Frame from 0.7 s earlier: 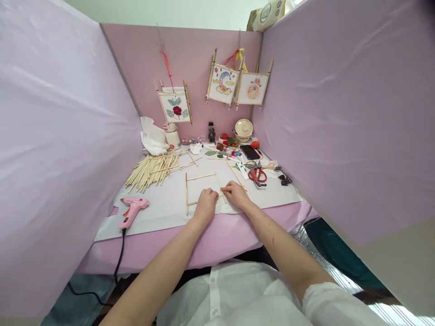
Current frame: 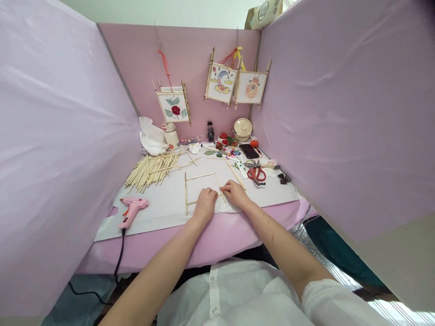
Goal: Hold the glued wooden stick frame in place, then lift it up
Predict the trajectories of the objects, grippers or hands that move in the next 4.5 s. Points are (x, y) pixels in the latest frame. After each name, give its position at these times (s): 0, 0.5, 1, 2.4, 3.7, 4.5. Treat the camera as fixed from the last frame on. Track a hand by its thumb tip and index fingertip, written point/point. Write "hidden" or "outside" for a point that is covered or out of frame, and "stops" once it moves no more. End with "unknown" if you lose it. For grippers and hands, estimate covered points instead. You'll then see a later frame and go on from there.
left hand: (216, 195)/(219, 197) (216, 195)/(219, 198) (216, 195)/(219, 198) (174, 183)/(173, 179) (175, 183)/(179, 180) (176, 183)/(179, 179)
right hand: (223, 190)/(218, 191) (222, 190)/(218, 191) (223, 190)/(218, 191) (223, 173)/(224, 170) (223, 174)/(222, 174) (223, 175)/(222, 174)

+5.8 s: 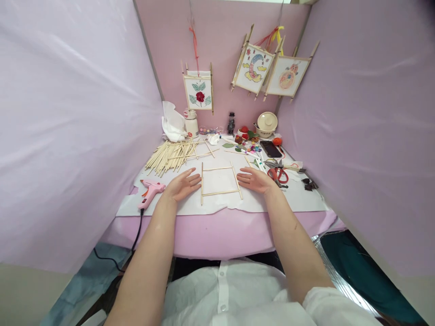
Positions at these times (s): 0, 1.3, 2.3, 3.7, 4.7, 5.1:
left hand: (194, 171)/(197, 168) (194, 172)/(198, 168) (193, 172)/(197, 169) (202, 182)/(208, 180) stops
right hand: (244, 170)/(242, 169) (243, 170)/(241, 169) (242, 171)/(240, 170) (236, 179)/(231, 180) (237, 178)/(233, 173) (236, 178)/(232, 175)

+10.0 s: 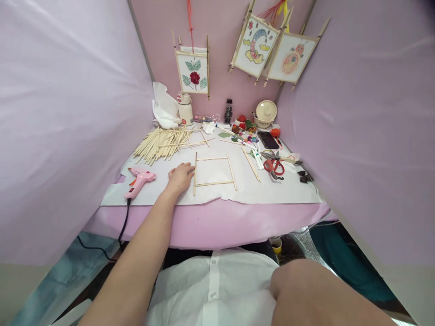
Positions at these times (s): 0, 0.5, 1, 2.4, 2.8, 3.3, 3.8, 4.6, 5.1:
left hand: (192, 172)/(196, 168) (192, 173)/(196, 168) (192, 173)/(196, 168) (192, 165)/(192, 160) (191, 164)/(191, 160) (192, 167)/(193, 161) (194, 167)/(195, 161) (192, 167)/(192, 161) (194, 179)/(194, 173)

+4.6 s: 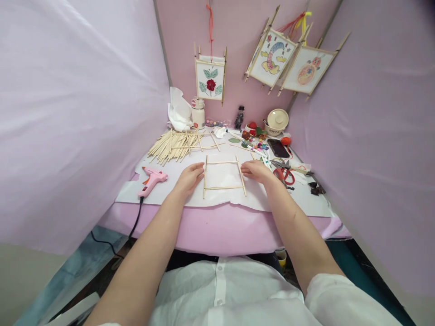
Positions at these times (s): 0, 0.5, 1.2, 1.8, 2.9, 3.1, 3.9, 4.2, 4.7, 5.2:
wooden stick frame: (223, 175) (224, 175) (225, 173) (228, 176) (229, 157) (229, 156) stops
left hand: (204, 170)/(204, 164) (206, 182)/(206, 177) (203, 183)/(202, 178) (204, 185)/(204, 179) (210, 166)/(211, 163) (209, 165)/(211, 163) (208, 165)/(211, 164) (208, 165)/(211, 164) (208, 165)/(211, 165) (207, 164)/(208, 158)
right hand: (240, 167)/(241, 165) (246, 180)/(246, 176) (246, 183)/(248, 177) (243, 185)/(243, 180) (248, 165)/(244, 167) (248, 165)/(244, 167) (247, 165)/(245, 171) (247, 165)/(246, 172) (247, 165)/(245, 172) (246, 164)/(242, 160)

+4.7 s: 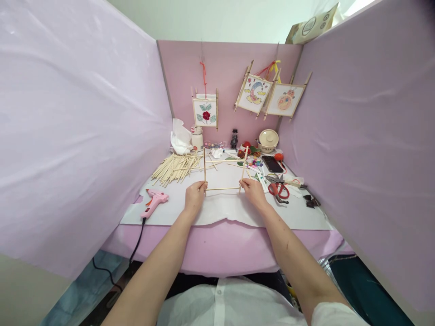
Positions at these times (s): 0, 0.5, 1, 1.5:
right hand: (242, 182)/(241, 188) (241, 181)/(237, 178) (240, 181)/(238, 183) (241, 180)/(238, 181)

